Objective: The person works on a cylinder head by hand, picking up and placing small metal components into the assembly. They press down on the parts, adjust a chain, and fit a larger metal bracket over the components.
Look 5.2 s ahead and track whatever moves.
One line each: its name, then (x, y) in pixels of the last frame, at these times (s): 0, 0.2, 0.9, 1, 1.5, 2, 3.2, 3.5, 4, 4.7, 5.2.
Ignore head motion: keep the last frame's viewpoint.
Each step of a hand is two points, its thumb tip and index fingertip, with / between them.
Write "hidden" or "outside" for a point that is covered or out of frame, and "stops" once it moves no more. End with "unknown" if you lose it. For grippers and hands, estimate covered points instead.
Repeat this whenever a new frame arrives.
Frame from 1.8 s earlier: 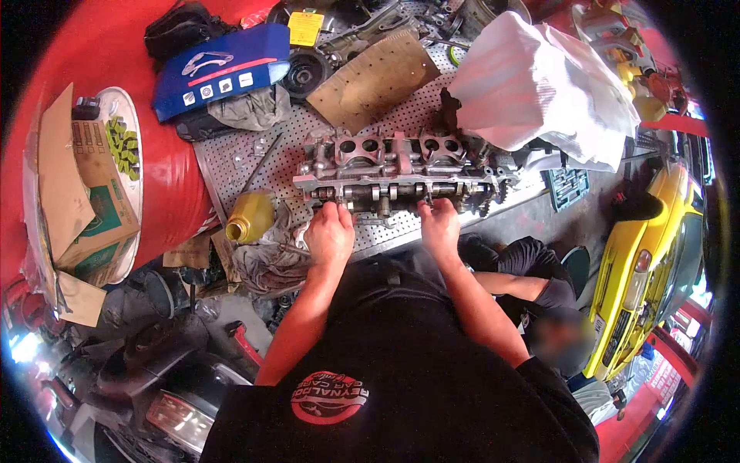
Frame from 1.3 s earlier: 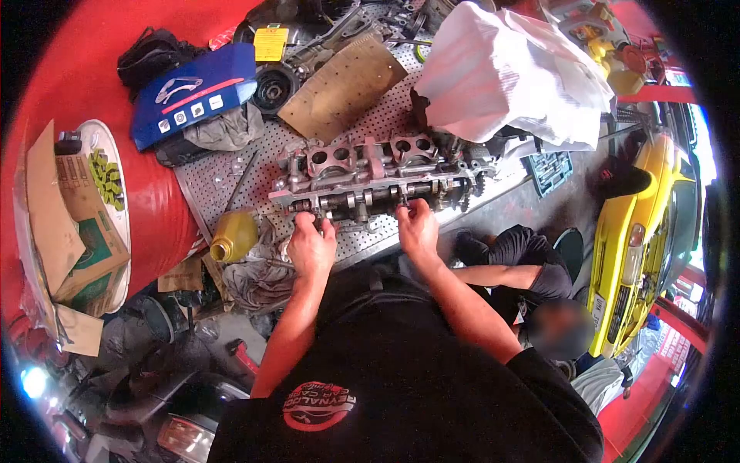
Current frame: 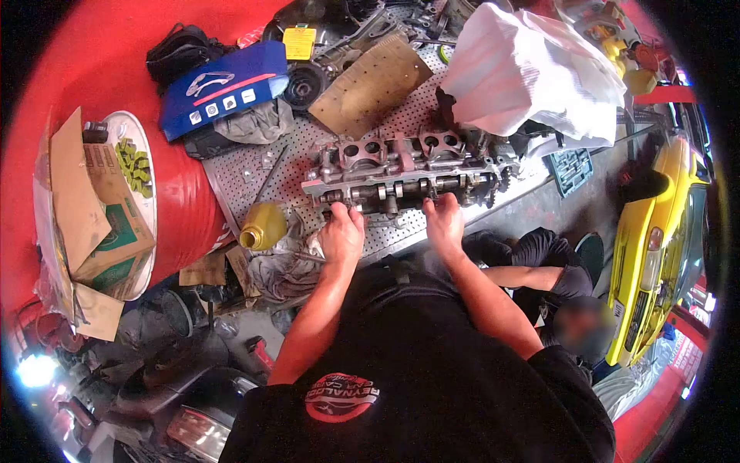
silver camshaft bearing cap: (432, 193) (433, 193) (433, 192) (433, 191) (433, 192) (432, 192) (396, 219) (351, 207) (281, 178) (253, 171) (253, 171)
left hand: (354, 210)/(341, 213) (356, 210)/(340, 212) (355, 211)/(341, 211) (356, 213)/(340, 215) (356, 210)/(341, 214) (356, 211)/(342, 213) (392, 222)/(385, 219) (346, 216)/(342, 212) (275, 177)/(278, 173) (227, 158)/(224, 157) (340, 229)/(333, 220)
right hand: (427, 203)/(439, 201) (426, 204)/(439, 200) (427, 202)/(437, 202) (426, 199)/(438, 200) (430, 205)/(438, 204) (430, 204)/(439, 197) (398, 228)/(404, 221) (353, 240)/(354, 221) (310, 235)/(303, 220) (496, 200)/(483, 206) (472, 178)/(469, 197)

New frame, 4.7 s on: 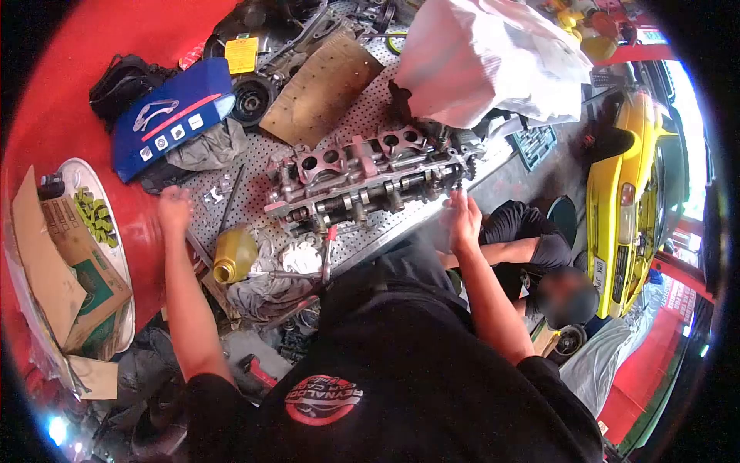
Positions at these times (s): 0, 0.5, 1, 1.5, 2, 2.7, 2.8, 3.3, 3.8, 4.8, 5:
left hand: (185, 190)/(182, 189) (311, 248)/(302, 240) (317, 235)/(309, 239) (310, 216)/(316, 224) (312, 213)/(316, 228) (317, 219)/(303, 219) (315, 218)/(301, 217) (310, 213)/(303, 221) (314, 214)/(316, 224) (309, 222)/(307, 226) (308, 220)/(322, 224)
right hand: (464, 191)/(451, 198) (438, 173)/(437, 192) (443, 170)/(430, 181) (443, 174)/(435, 180) (446, 170)/(435, 182) (432, 179)/(434, 187) stops

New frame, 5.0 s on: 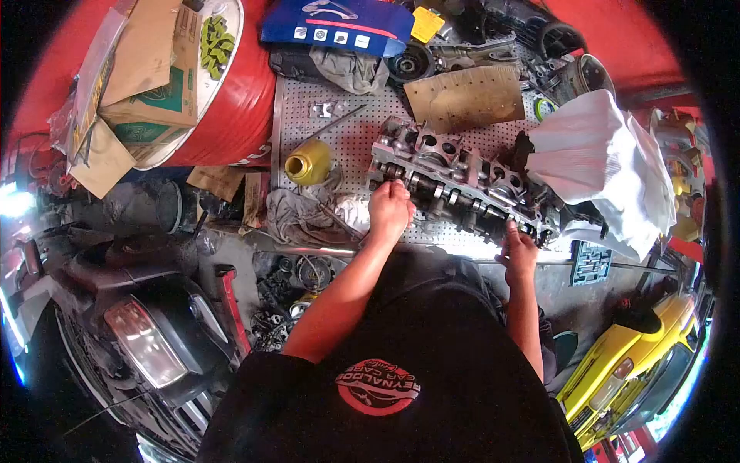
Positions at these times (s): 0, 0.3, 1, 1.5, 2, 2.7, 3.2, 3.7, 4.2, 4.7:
left hand: (401, 180)/(408, 193) (399, 194)/(395, 193) (405, 197)/(394, 193) stops

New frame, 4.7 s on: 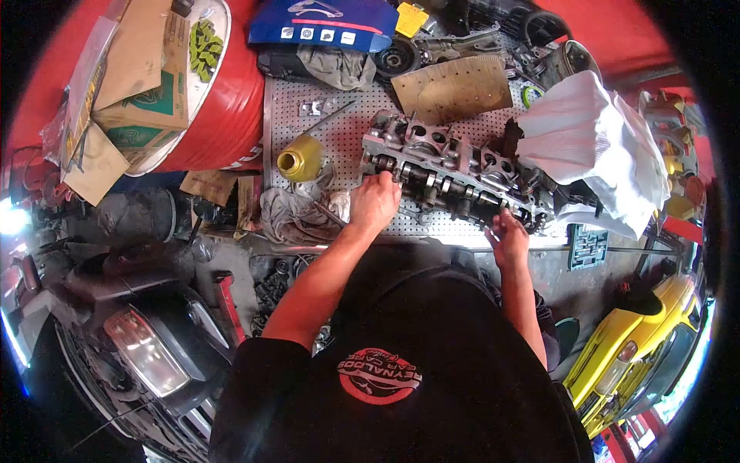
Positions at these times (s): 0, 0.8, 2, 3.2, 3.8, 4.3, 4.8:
silver camshaft bearing cap: (398, 172) (398, 169) (298, 109) stops
left hand: (399, 187)/(386, 183) (401, 180)/(389, 175) (274, 85)/(269, 82) (516, 219)/(506, 214) (518, 228)/(506, 221) (506, 223)/(497, 222) (504, 224)/(495, 220)
right hand: (511, 209)/(502, 216) (507, 211)/(502, 213) (510, 211)/(512, 216) (507, 224)/(508, 230) (512, 242)/(502, 244) (513, 236)/(510, 236) (513, 236)/(509, 238)

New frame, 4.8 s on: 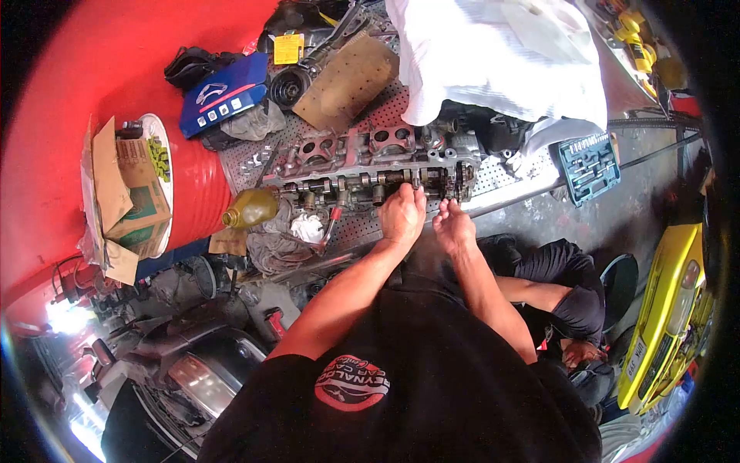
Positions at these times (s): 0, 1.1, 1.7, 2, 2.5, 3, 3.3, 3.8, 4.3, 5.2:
right hand: (455, 198)/(448, 203) (453, 200)/(446, 201) (453, 198)/(445, 202) (452, 198)/(445, 202) (457, 196)/(448, 203) (449, 178)/(442, 185) (456, 179)/(448, 183) (456, 184)/(443, 194) (456, 204)/(445, 210) (457, 198)/(448, 201)

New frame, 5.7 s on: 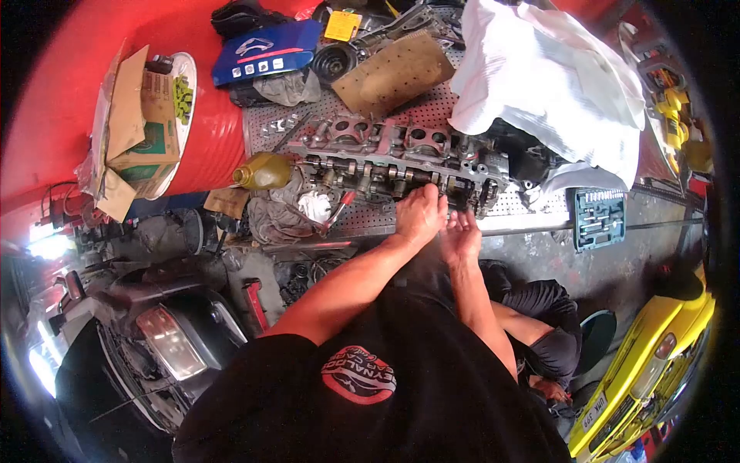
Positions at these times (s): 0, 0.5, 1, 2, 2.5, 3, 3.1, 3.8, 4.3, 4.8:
left hand: (442, 198)/(431, 197) (443, 199)/(431, 196) (447, 195)/(434, 195) (440, 197)/(431, 194) (364, 198)/(368, 201) (368, 198)/(373, 200) (367, 198)/(372, 201) (365, 198)/(376, 200) (369, 200)/(376, 204) (364, 198)/(369, 198)

